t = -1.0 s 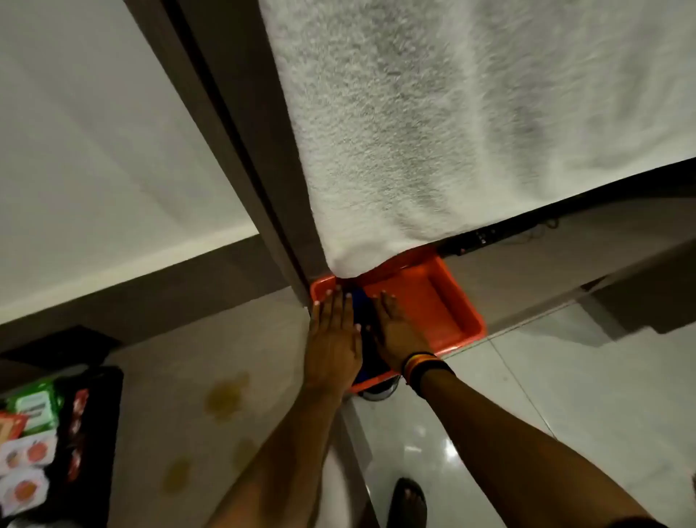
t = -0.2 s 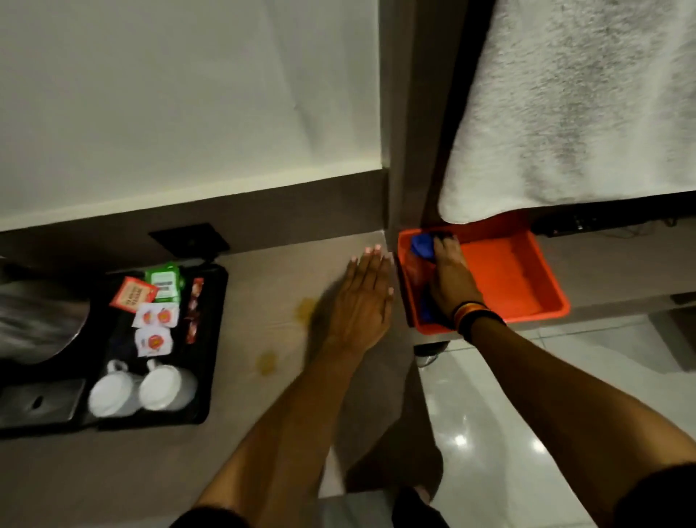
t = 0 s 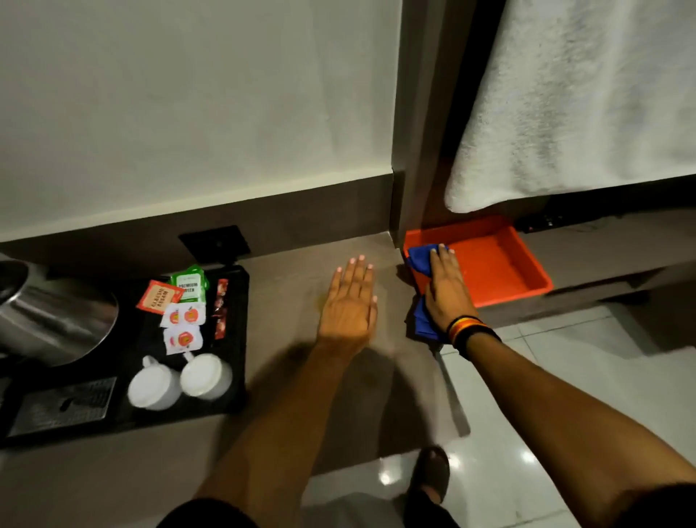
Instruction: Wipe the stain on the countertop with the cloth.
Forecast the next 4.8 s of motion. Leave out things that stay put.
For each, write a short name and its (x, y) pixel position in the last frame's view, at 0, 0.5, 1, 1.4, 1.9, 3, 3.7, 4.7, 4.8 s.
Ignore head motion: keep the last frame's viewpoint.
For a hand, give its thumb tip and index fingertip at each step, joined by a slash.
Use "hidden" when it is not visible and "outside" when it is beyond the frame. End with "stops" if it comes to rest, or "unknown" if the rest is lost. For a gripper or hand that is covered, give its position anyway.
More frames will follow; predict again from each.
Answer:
blue cloth: (427, 292) (368, 407) (340, 414) (327, 387) (299, 389) (355, 347) (300, 335) (375, 353) (340, 390)
left hand: (375, 295)/(368, 263) (266, 442)/(274, 398) (243, 478)/(260, 430) (240, 469)/(262, 430) (236, 460)/(259, 427) (255, 450)/(277, 418) (256, 449)/(276, 417) (252, 447)/(280, 417) (250, 447)/(278, 415)
right hand: (436, 283)/(439, 249) (378, 400)/(401, 372) (336, 396)/(351, 367) (323, 368)/(332, 342) (292, 372)/(296, 346) (351, 328)/(357, 306) (292, 320)/(293, 296) (375, 341)/(379, 314) (339, 373)/(337, 346)

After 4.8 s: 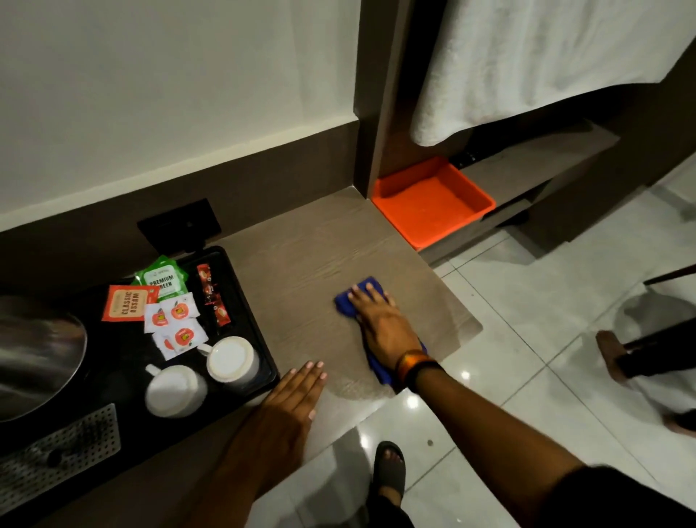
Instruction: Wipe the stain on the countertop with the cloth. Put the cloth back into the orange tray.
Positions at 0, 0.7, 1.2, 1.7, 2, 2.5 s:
blue cloth: (370, 329) (370, 362) (357, 358) (406, 294) (435, 224) (401, 213)
left hand: (308, 408)/(322, 371) (307, 416)/(316, 380) (313, 327)/(319, 272) (326, 193)/(311, 121) (395, 207)/(388, 166) (414, 246)/(394, 216)
right hand: (364, 314)/(354, 292) (366, 348)/(350, 324) (359, 344)/(347, 306) (414, 286)/(400, 238) (443, 213)/(433, 177) (397, 205)/(391, 192)

